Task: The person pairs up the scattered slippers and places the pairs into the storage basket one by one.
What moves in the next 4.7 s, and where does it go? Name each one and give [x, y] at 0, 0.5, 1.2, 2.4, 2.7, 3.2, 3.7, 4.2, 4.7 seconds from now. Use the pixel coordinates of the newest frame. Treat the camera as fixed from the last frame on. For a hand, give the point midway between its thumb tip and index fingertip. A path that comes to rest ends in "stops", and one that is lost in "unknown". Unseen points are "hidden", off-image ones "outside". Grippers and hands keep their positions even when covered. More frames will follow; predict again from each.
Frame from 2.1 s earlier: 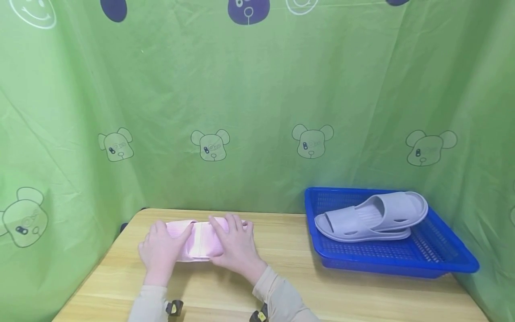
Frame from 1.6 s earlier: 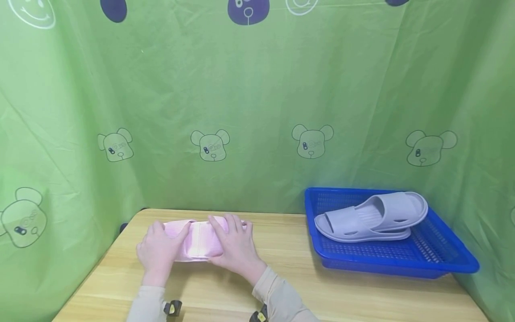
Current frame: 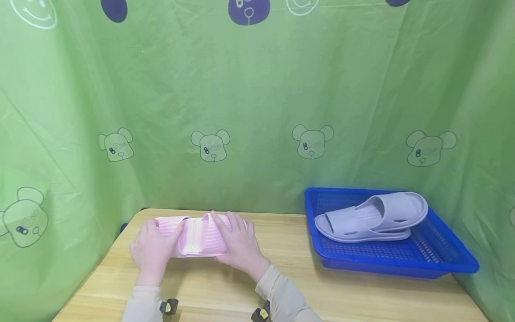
pair of pink slippers: [194, 235] [195, 238] [197, 238] [200, 239] [198, 240] [202, 237] [212, 228] [224, 223] [234, 218]
left hand: [187, 224] [190, 226] [192, 225] [200, 229] [199, 228] [201, 224] [203, 222] [209, 225] [223, 232]
right hand: [227, 234] [223, 235] [223, 236] [221, 238] [221, 238] [227, 234] [237, 227] [247, 221] [258, 215]

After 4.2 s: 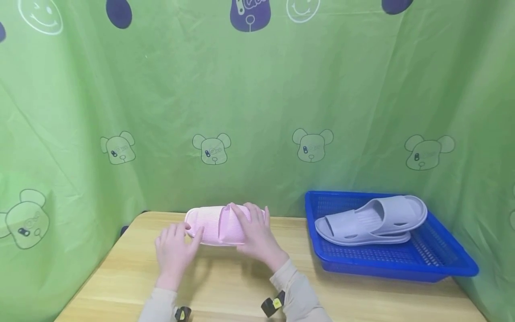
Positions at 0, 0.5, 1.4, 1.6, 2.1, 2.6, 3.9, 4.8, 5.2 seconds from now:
pair of pink slippers: [224, 225] [235, 221] [250, 217] [254, 216] [268, 215] [280, 213] [307, 213] [327, 214] [333, 214]
left hand: [210, 228] [224, 234] [247, 241] [252, 242] [260, 243] [264, 246] [276, 247] [298, 251] [306, 254]
right hand: [248, 223] [259, 218] [272, 215] [278, 215] [292, 215] [304, 213] [331, 214] [352, 216] [359, 216]

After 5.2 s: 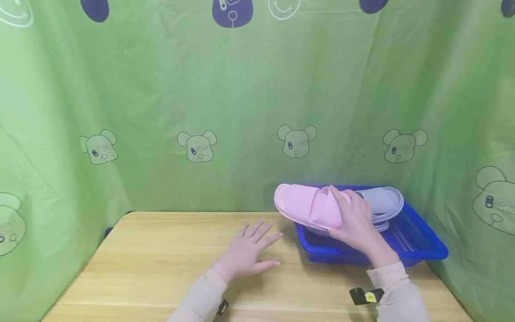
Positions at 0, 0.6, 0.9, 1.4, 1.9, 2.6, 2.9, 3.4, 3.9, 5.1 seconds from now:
pair of pink slippers: [317, 207] [327, 207] [333, 208] [342, 211] [350, 211] [355, 213] [356, 217] [353, 222] [352, 226] [348, 229]
left hand: [292, 246] [305, 251] [310, 252] [319, 248] [321, 244] stops
right hand: [341, 208] [351, 208] [355, 208] [364, 210] [373, 210] [379, 211] [377, 214] [374, 217] [370, 221] [362, 225]

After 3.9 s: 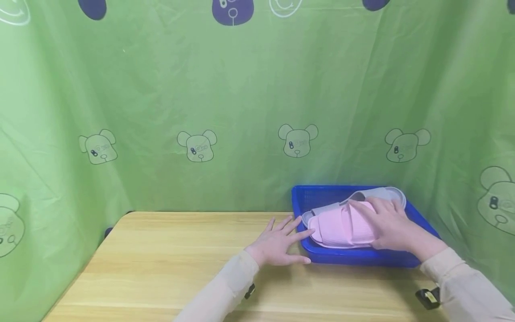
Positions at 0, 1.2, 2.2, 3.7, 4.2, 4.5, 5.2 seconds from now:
pair of pink slippers: [353, 226] [350, 230] [350, 230] [353, 236] stops

